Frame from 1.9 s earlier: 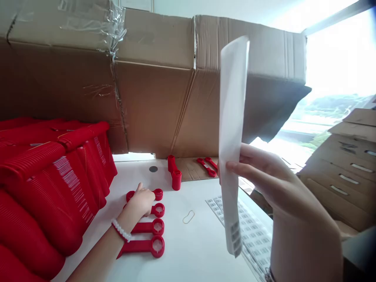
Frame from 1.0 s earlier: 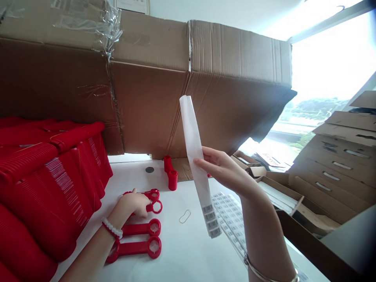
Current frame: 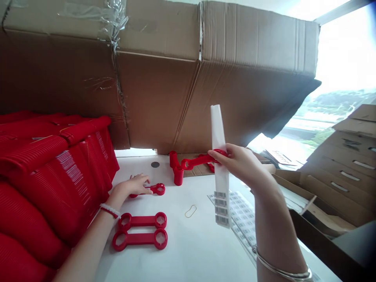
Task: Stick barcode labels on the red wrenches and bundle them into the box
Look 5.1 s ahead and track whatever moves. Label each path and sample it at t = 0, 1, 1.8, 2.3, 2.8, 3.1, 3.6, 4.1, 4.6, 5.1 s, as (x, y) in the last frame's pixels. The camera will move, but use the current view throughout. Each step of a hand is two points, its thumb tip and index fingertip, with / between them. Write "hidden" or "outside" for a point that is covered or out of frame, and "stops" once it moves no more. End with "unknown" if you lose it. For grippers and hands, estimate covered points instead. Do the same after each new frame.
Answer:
folded white label backing sheet: (220, 166) (214, 146) (227, 136) (227, 130) (224, 130) (223, 130) (220, 129) (220, 131) (220, 131) (205, 158)
stack of red plastic wrenches: (203, 159) (198, 143) (202, 136) (202, 135) (199, 136) (198, 137) (196, 137) (198, 138) (200, 139) (180, 146)
right hand: (206, 150)/(218, 161) (205, 137)/(216, 150) (216, 130)/(222, 144) (213, 132)/(216, 140) (210, 134)/(214, 141) (209, 134)/(212, 142) (206, 134)/(210, 143) (208, 135)/(212, 143) (207, 136)/(215, 144) (199, 136)/(201, 146)

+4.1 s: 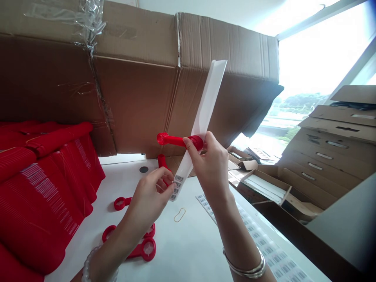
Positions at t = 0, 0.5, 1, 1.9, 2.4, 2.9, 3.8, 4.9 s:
folded white label backing sheet: (199, 133) (200, 133) (182, 161) (183, 162) (180, 162) (184, 162) (170, 170) (188, 174)
stack of red plastic wrenches: (179, 141) (182, 142) (159, 150) (156, 152) (157, 153) (161, 146) (148, 158) (162, 154)
left hand: (177, 182)/(176, 185) (179, 175)/(177, 183) (154, 152)/(148, 164) (149, 151)/(146, 164) (153, 148)/(140, 164) (119, 148)/(56, 109) (129, 146)/(128, 154) (101, 137)/(95, 123)
right hand: (187, 137)/(192, 145) (188, 139)/(196, 147) (176, 140)/(180, 149) (178, 139)/(180, 152) (173, 142)/(180, 156) (179, 136)/(181, 147) (165, 157)/(167, 161) (191, 158)/(194, 163)

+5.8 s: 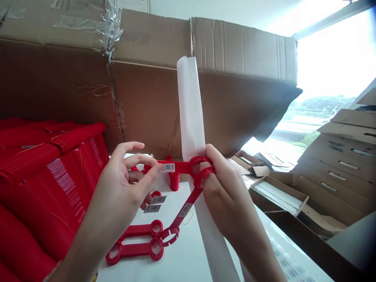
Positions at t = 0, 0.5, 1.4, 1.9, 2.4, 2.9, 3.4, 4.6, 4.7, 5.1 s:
stack of red plastic wrenches: (173, 167) (173, 167) (173, 164) (174, 166) (174, 167) (173, 168) (172, 163) (172, 167) (172, 166) (174, 158)
left hand: (164, 159)/(146, 148) (163, 161)/(147, 147) (167, 161)/(153, 151) (164, 157)/(149, 153) (166, 159)/(148, 154) (167, 158)/(150, 154) (164, 154)/(147, 153) (141, 164)/(143, 145) (139, 164)/(143, 146) (141, 144)/(144, 144)
right hand: (201, 168)/(204, 177) (201, 168)/(204, 178) (199, 160)/(199, 168) (199, 162)/(199, 173) (199, 161)/(200, 174) (199, 163)/(200, 176) (196, 160)/(195, 171) (196, 152)/(192, 162) (195, 152)/(192, 162) (202, 155)/(204, 167)

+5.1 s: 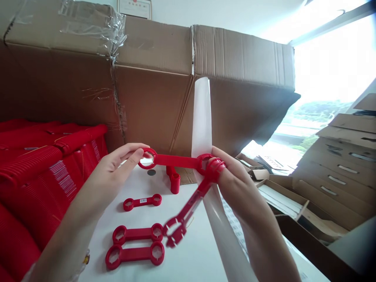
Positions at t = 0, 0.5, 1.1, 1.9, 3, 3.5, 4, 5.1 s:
folded white label backing sheet: (204, 177) (201, 174) (197, 174) (191, 173) (198, 173) (197, 174) (194, 173) (191, 167)
stack of red plastic wrenches: (176, 161) (174, 166) (173, 171) (173, 171) (170, 163) (167, 162) (165, 169) (169, 176)
right hand: (204, 159)/(206, 170) (204, 165)/(207, 175) (200, 167)/(201, 179) (196, 171)/(196, 180) (197, 157)/(197, 168) (195, 157)/(196, 168) (195, 165)/(196, 176) (194, 169)/(194, 182)

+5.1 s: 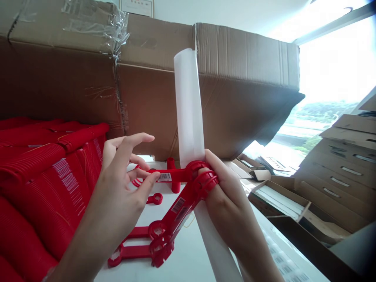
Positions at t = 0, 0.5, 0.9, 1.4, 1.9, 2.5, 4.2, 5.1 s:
folded white label backing sheet: (194, 166) (194, 161) (196, 174) (202, 174) (201, 180) (219, 205) hidden hidden
stack of red plastic wrenches: (172, 175) (170, 166) (171, 162) (176, 166) (173, 162) (194, 201) hidden hidden
right hand: (196, 168)/(196, 181) (198, 168)/(200, 177) (193, 156)/(193, 164) (193, 155)/(189, 161) (196, 158)/(194, 165) (212, 181)/(209, 184) (261, 203)/(260, 204) outside/(280, 258)

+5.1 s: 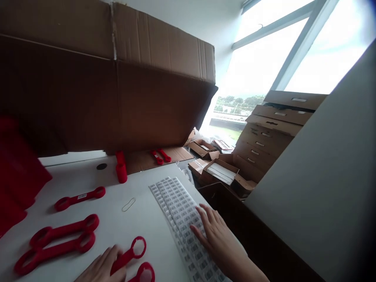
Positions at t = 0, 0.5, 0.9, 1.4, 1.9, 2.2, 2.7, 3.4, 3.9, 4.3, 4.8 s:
full sheet of barcode labels: (193, 227) (193, 227) (193, 220) (183, 213) outside outside outside outside (13, 158) outside outside
right hand: (189, 226)/(192, 209) (167, 233)/(173, 217) (188, 224)/(195, 213) (181, 215)/(189, 202) (45, 258)/(82, 211) outside/(21, 176) outside (45, 173)/(31, 174) (47, 176)/(77, 143) (15, 199)/(38, 180) (47, 196)/(56, 182)

